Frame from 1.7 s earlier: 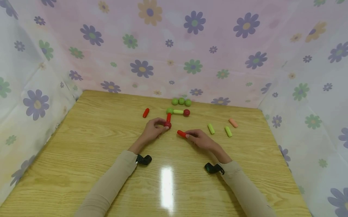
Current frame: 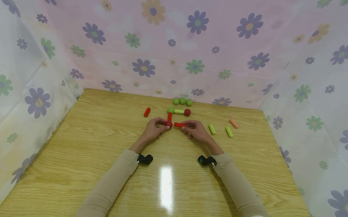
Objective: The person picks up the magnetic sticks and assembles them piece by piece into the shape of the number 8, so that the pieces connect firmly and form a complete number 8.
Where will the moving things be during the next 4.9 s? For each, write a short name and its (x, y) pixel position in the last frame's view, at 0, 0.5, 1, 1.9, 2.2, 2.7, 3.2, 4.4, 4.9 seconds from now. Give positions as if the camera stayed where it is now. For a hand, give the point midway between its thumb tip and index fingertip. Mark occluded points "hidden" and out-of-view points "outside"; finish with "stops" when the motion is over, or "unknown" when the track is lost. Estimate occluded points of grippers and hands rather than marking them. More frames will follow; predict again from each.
green magnetic ball: (189, 102) (189, 102) (189, 102) (189, 102) (189, 102) (189, 102) (189, 103) (189, 104) (188, 124)
right hand: (185, 126) (184, 127) (185, 127) (189, 123) (194, 115) (196, 99) (192, 102) (194, 103) (191, 122)

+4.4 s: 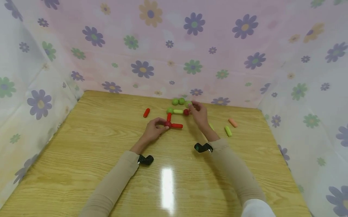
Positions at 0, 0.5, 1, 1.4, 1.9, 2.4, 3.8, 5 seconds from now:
green magnetic ball: (188, 104) (187, 124) stops
right hand: (193, 103) (190, 122) (190, 124) (190, 125) (190, 125) (190, 126) (205, 115) (213, 125)

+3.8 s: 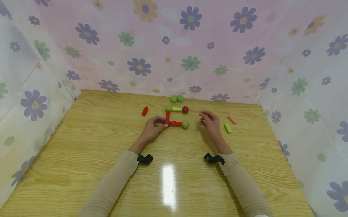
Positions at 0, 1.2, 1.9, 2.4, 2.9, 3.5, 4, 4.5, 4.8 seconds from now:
yellow-green magnetic stick: hidden (205, 127) (205, 125) (203, 123) (195, 122) (193, 116) (190, 115) (187, 115) (186, 116)
right hand: (204, 113) (213, 123) (208, 126) (206, 124) (199, 122) (197, 116) (194, 114) (191, 115) (190, 115)

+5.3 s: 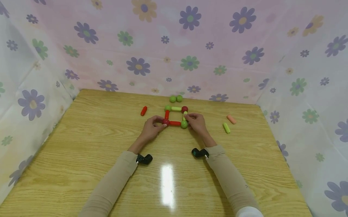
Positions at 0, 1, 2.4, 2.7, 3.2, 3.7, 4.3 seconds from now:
red magnetic stick: (144, 111) (144, 111) (144, 111) (144, 111) (148, 112) (149, 116) (162, 129)
left hand: (169, 122) (169, 122) (144, 113) (147, 111) (150, 114) (150, 117) (163, 130)

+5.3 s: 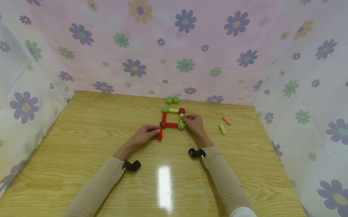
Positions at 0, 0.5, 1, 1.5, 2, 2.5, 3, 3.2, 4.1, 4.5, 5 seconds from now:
left hand: (163, 131) (163, 131) (165, 129) (164, 129) (165, 129) (165, 130) (161, 132) (159, 127) (161, 108) (163, 101) (171, 98)

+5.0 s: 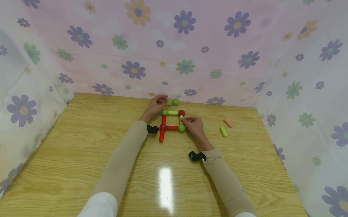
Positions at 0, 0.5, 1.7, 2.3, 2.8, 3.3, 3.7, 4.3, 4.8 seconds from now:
red magnetic stick: (162, 136) (162, 136) (162, 136) (162, 136) (162, 136) (162, 136) (160, 131) stops
green magnetic ball: (170, 102) (170, 103) (158, 105) (151, 118) (155, 135) (156, 140) (156, 141) (157, 139) (158, 139)
left hand: (171, 100) (174, 102) (159, 103) (155, 116) (159, 135) (159, 141) stops

